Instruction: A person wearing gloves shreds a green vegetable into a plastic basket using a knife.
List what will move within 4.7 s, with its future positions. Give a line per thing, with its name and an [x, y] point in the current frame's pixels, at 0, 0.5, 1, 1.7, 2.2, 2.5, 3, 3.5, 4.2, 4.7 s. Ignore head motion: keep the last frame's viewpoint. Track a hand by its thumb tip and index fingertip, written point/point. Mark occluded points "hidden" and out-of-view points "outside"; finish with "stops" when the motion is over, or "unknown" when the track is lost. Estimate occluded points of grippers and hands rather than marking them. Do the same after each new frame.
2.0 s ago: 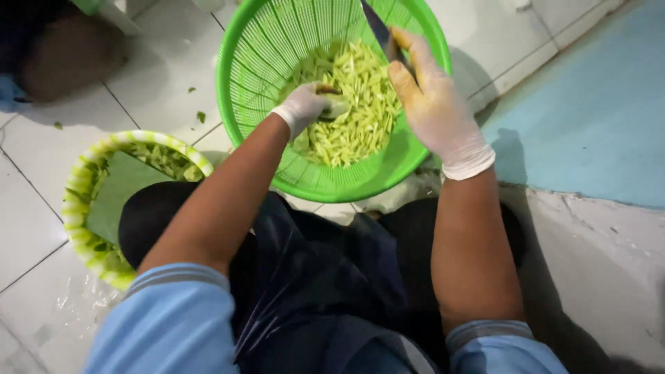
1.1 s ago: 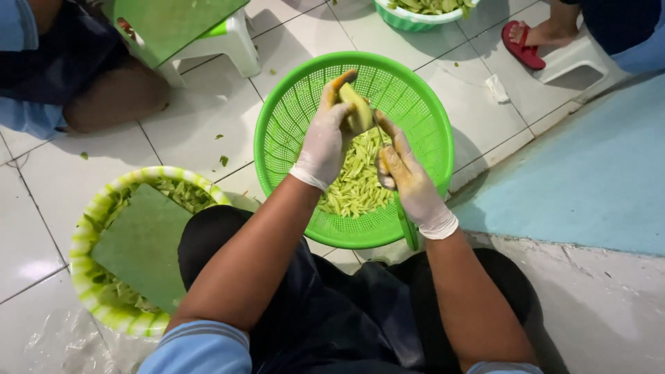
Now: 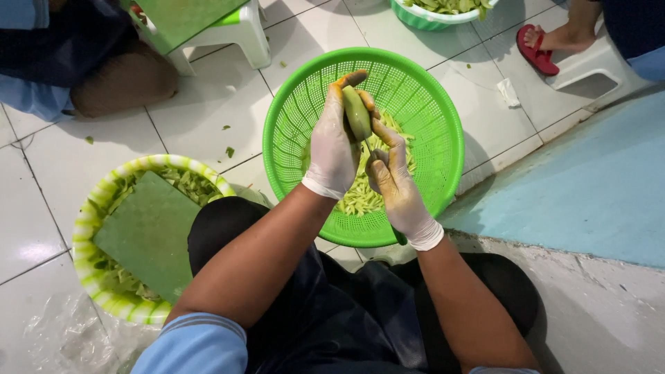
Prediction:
green-handled knife: [378, 177] [384, 172] [388, 171] [394, 178] [398, 179] [392, 183] [380, 179] [382, 187] [374, 180] [387, 179]
peeled green vegetable piece: [356, 112] [364, 114] [374, 116] [374, 117] [385, 129] [370, 126] [363, 133] [354, 116] [352, 120] [367, 118]
left hand: [330, 84]/[364, 75] [387, 104]/[380, 92] [404, 116]/[390, 101] [387, 105]/[391, 99] [384, 103]/[398, 101] [355, 91]/[376, 92] [349, 97]/[371, 105] [325, 84]/[357, 87] [328, 90]/[354, 95] [392, 152]/[380, 83]
right hand: [380, 158]/[373, 124] [384, 157]/[383, 138] [388, 150]/[388, 134] [394, 152]/[393, 134] [403, 150]/[391, 131] [386, 160]/[379, 134] [381, 153]/[371, 137] [379, 169]/[371, 128] [369, 167]/[367, 131] [387, 169]/[384, 133]

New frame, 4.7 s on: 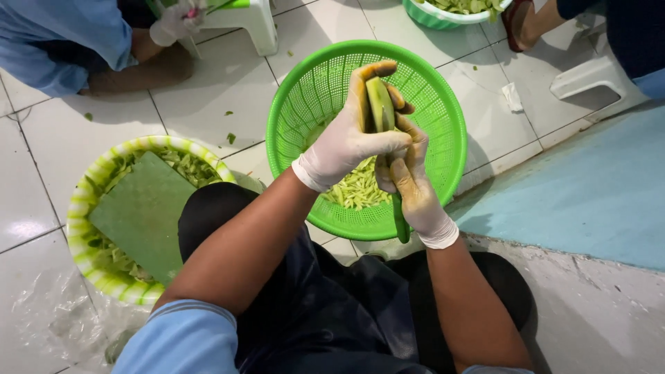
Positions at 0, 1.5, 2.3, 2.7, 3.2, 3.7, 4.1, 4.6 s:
green-handled knife: [394, 169] [394, 172] [393, 182] [388, 179] [391, 176] [396, 181] [429, 176] [391, 170]
peeled green vegetable piece: [379, 106] [380, 112] [373, 112] [375, 121] [382, 123] [380, 126] [373, 109] [369, 111]
left hand: [402, 141]/[394, 71] [391, 102]/[393, 90] [354, 82]/[372, 84] [358, 92]/[380, 102] [411, 130]/[402, 98] [400, 123]/[401, 106] [372, 102]/[379, 87] [354, 82]/[364, 87]
right hand: [395, 159]/[393, 124] [399, 152]/[394, 129] [397, 151]/[386, 121] [394, 149]/[388, 128] [396, 154]/[395, 129] [399, 154]/[388, 133] [436, 147]/[415, 160] [382, 160]/[386, 121]

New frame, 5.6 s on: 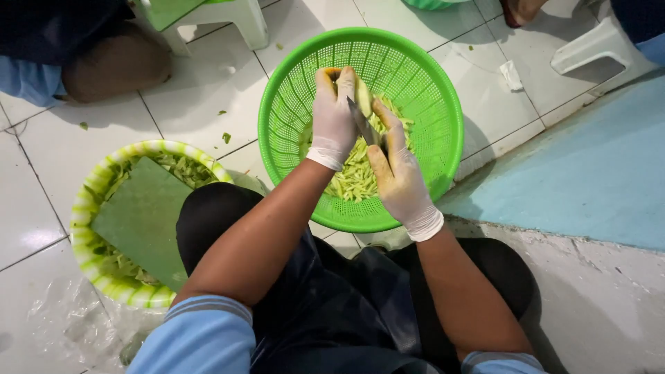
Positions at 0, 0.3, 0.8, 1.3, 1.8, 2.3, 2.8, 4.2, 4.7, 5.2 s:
green-handled knife: [379, 152] [383, 148] [390, 146] [383, 145] [393, 165] [379, 149] [378, 143] [376, 143] [396, 157] [399, 148]
peeled green vegetable piece: [362, 100] [367, 101] [368, 102] [365, 95] [364, 99] [362, 94] [366, 111] [363, 115] [361, 112] [348, 78]
left hand: [351, 69]/[349, 77] [351, 71]/[354, 82] [358, 83]/[363, 89] [347, 68]/[350, 78] [351, 74]/[355, 80] [345, 67]/[351, 78] [356, 87]/[362, 97] [355, 84]/[366, 89] [359, 83]/[371, 94] [350, 78]/[349, 65]
right hand: [376, 143]/[378, 103] [376, 140]/[383, 99] [385, 134]/[383, 102] [376, 136]/[379, 99] [385, 132]/[382, 99] [374, 141]/[376, 100] [376, 130]/[375, 99] [372, 134]/[371, 96] [396, 115]/[391, 129] [403, 109]/[371, 104]

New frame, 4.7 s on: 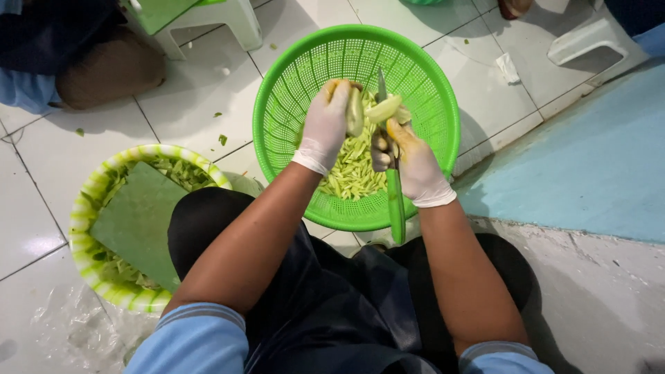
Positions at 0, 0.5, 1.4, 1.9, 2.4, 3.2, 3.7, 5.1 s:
peeled green vegetable piece: [354, 111] [340, 78] [372, 91] [366, 94] [361, 91] [372, 110] [371, 120] [375, 89]
left hand: [351, 83]/[364, 92] [341, 77]/[340, 64] [364, 92]/[367, 72] [364, 100]/[363, 64] [360, 103]/[360, 58] [365, 118]/[373, 81] [369, 129]/[379, 98] [384, 95]/[382, 69]
right hand: [389, 113]/[385, 127] [396, 107]/[364, 103] [392, 117]/[389, 80] [385, 124]/[379, 84] [379, 135]/[374, 89] [376, 125]/[379, 85] [385, 120]/[386, 96] [400, 125]/[388, 90]

